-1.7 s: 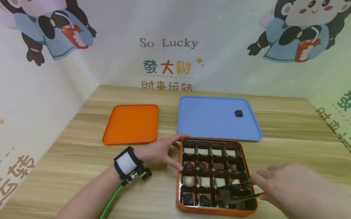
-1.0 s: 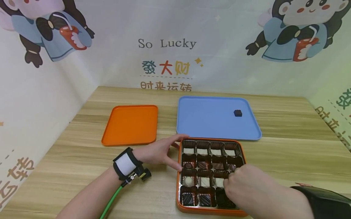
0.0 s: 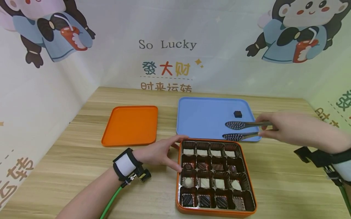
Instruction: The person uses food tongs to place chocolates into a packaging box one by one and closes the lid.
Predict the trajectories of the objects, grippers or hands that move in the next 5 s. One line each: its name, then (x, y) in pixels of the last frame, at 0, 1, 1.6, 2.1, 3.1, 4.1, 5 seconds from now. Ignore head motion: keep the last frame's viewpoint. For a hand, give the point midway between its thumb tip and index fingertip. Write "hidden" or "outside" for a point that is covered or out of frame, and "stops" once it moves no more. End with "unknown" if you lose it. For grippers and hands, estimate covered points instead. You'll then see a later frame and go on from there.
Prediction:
metal food tongs: (256, 130) (254, 111) (255, 113) (255, 112) (269, 191) (246, 198) (266, 145)
dark square chocolate: (237, 114) (237, 113) (237, 115) (237, 113) (242, 191) hidden (239, 202)
right hand: (246, 129) (247, 111) (249, 114) (250, 115) (272, 182) (251, 188) (258, 141)

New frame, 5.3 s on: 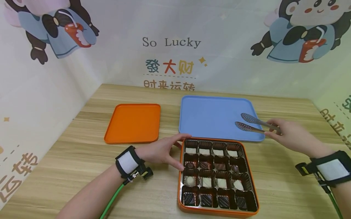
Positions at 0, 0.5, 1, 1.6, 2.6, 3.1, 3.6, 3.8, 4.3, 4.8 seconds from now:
orange square box lid: (134, 123) (134, 123) (134, 123) (134, 123) (134, 123) (134, 123) (140, 116) (155, 111) (202, 135) (212, 137)
right hand: (255, 128) (249, 128) (249, 126) (253, 123) (254, 125) (254, 125) (251, 126) (244, 122) (224, 134) (230, 136)

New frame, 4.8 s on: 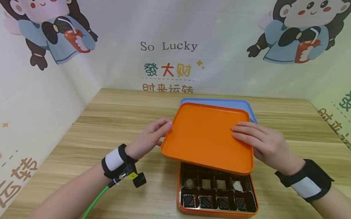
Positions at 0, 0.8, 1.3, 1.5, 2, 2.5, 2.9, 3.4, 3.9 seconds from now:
orange square box lid: (210, 137) (217, 140) (218, 166) (217, 171) (216, 171) (216, 174) stops
left hand: (170, 124) (179, 137) (180, 154) (182, 156) (182, 156) (181, 158) (180, 168) (179, 168) (180, 139)
right hand: (228, 137) (238, 140) (231, 156) (232, 160) (232, 154) (232, 158) (235, 170) (236, 170) (231, 143)

